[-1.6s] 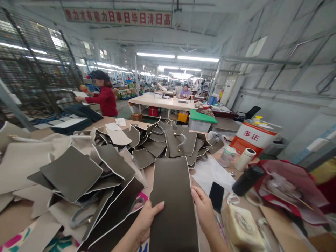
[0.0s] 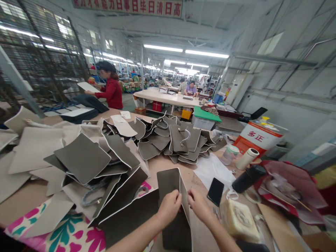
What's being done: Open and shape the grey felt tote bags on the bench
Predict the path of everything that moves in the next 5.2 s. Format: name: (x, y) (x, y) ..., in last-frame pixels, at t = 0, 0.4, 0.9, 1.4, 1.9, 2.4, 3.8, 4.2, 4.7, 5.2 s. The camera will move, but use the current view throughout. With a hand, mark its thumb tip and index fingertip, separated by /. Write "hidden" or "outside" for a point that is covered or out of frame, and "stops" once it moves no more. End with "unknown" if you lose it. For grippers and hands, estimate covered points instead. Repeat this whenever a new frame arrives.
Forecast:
grey felt tote bag with white edging: (175, 209) (184, 202) (176, 197) (187, 194) (187, 199) (187, 208) (184, 214) (180, 213) (179, 183) (175, 185)
left hand: (181, 195)/(178, 202) (178, 190)/(176, 198) (176, 180)/(178, 186) (171, 183)/(175, 171) (175, 188)/(171, 193) (180, 187)/(175, 194) (182, 187)/(176, 194) (182, 188)/(178, 193) (169, 182)/(168, 177) (165, 185)/(166, 183)
right hand: (190, 198)/(187, 199) (200, 191)/(199, 197) (190, 191)/(185, 190) (198, 183)/(197, 189) (195, 177)/(197, 181) (194, 182)/(195, 180) (195, 188)/(193, 183) (196, 189)/(193, 188) (198, 191)/(194, 191) (194, 190)/(189, 189)

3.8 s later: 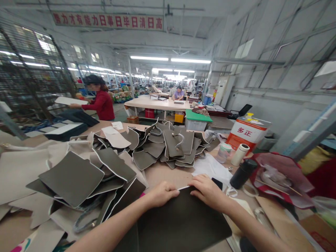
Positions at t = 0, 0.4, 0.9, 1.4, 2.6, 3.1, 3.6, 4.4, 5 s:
grey felt tote bag with white edging: (183, 220) (179, 220) (176, 189) (171, 192) (143, 167) (119, 160) (98, 154) (94, 161) (94, 161)
grey felt tote bag with white edging: (178, 141) (178, 141) (178, 141) (178, 141) (178, 141) (178, 140) (182, 144) (178, 199) (178, 209)
left hand: (179, 193)/(173, 201) (179, 194)/(176, 200) (166, 189)/(165, 185) (162, 194)/(163, 191) (133, 169)/(133, 170) unknown
right hand: (192, 192)/(189, 187) (193, 192)/(190, 192) (195, 194)/(191, 194) (191, 194)/(186, 194) (168, 179)/(166, 179) (189, 146)/(190, 145) (194, 143)/(194, 143) (192, 187)/(191, 192) (184, 199)/(185, 205)

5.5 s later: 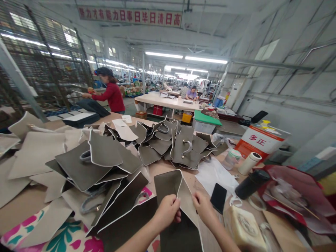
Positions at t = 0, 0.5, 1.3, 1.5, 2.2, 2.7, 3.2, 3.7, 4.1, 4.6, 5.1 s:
grey felt tote bag with white edging: (177, 210) (183, 205) (184, 207) (189, 203) (184, 212) (184, 214) (183, 218) (183, 210) (179, 198) (179, 177) (179, 177)
grey felt tote bag with white edging: (187, 148) (187, 148) (187, 148) (187, 148) (187, 148) (187, 148) (187, 148) (187, 148) (187, 148) (184, 145) (179, 148)
left hand: (182, 198)/(179, 207) (180, 194)/(177, 202) (168, 185)/(170, 185) (170, 193)/(173, 192) (182, 189)/(181, 197) (182, 188)/(181, 195) (187, 193)/(186, 198) unknown
right hand: (193, 197)/(193, 202) (198, 200)/(194, 198) (201, 190)/(203, 194) (203, 188)/(203, 192) (195, 185)/(198, 187) (197, 186)/(195, 183) (189, 191)/(193, 194) (201, 195)/(204, 202) (193, 192)/(195, 197) (177, 153)/(177, 154) (183, 149)/(180, 146)

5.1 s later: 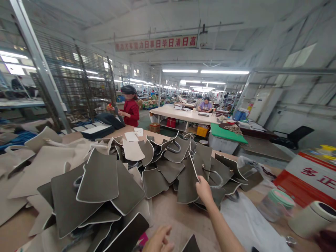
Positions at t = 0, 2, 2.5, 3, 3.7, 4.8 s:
grey felt tote bag with white edging: (192, 181) outside stops
grey felt tote bag with white edging: hidden (195, 188) (196, 191) outside outside hidden
right hand: (199, 184)/(194, 179) (210, 215)/(212, 208) (209, 193)/(209, 190) unknown

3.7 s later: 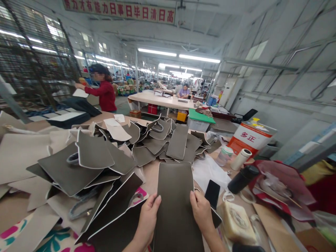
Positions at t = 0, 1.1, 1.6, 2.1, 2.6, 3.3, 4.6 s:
grey felt tote bag with white edging: (177, 208) hidden hidden hidden hidden (190, 234) (190, 234)
grey felt tote bag with white edging: (177, 142) (177, 142) (177, 139) (170, 159) (166, 197) (157, 217) (156, 226)

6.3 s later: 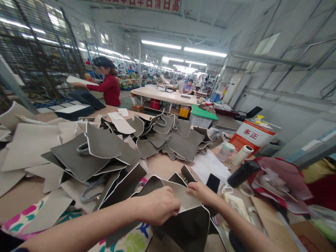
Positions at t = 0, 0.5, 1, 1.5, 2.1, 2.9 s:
grey felt tote bag with white edging: (176, 213) (173, 212) (177, 201) (178, 199) (177, 207) (179, 207)
left hand: (176, 212)/(175, 213) (171, 195)/(173, 191) (158, 185)/(162, 186) (168, 187)/(167, 190) (181, 185)/(174, 188) (183, 186)/(176, 190)
right hand: (187, 192)/(188, 197) (189, 198)/(188, 200) (196, 182)/(200, 187) (192, 174)/(196, 179) (188, 176)/(192, 180) (185, 184)/(187, 188)

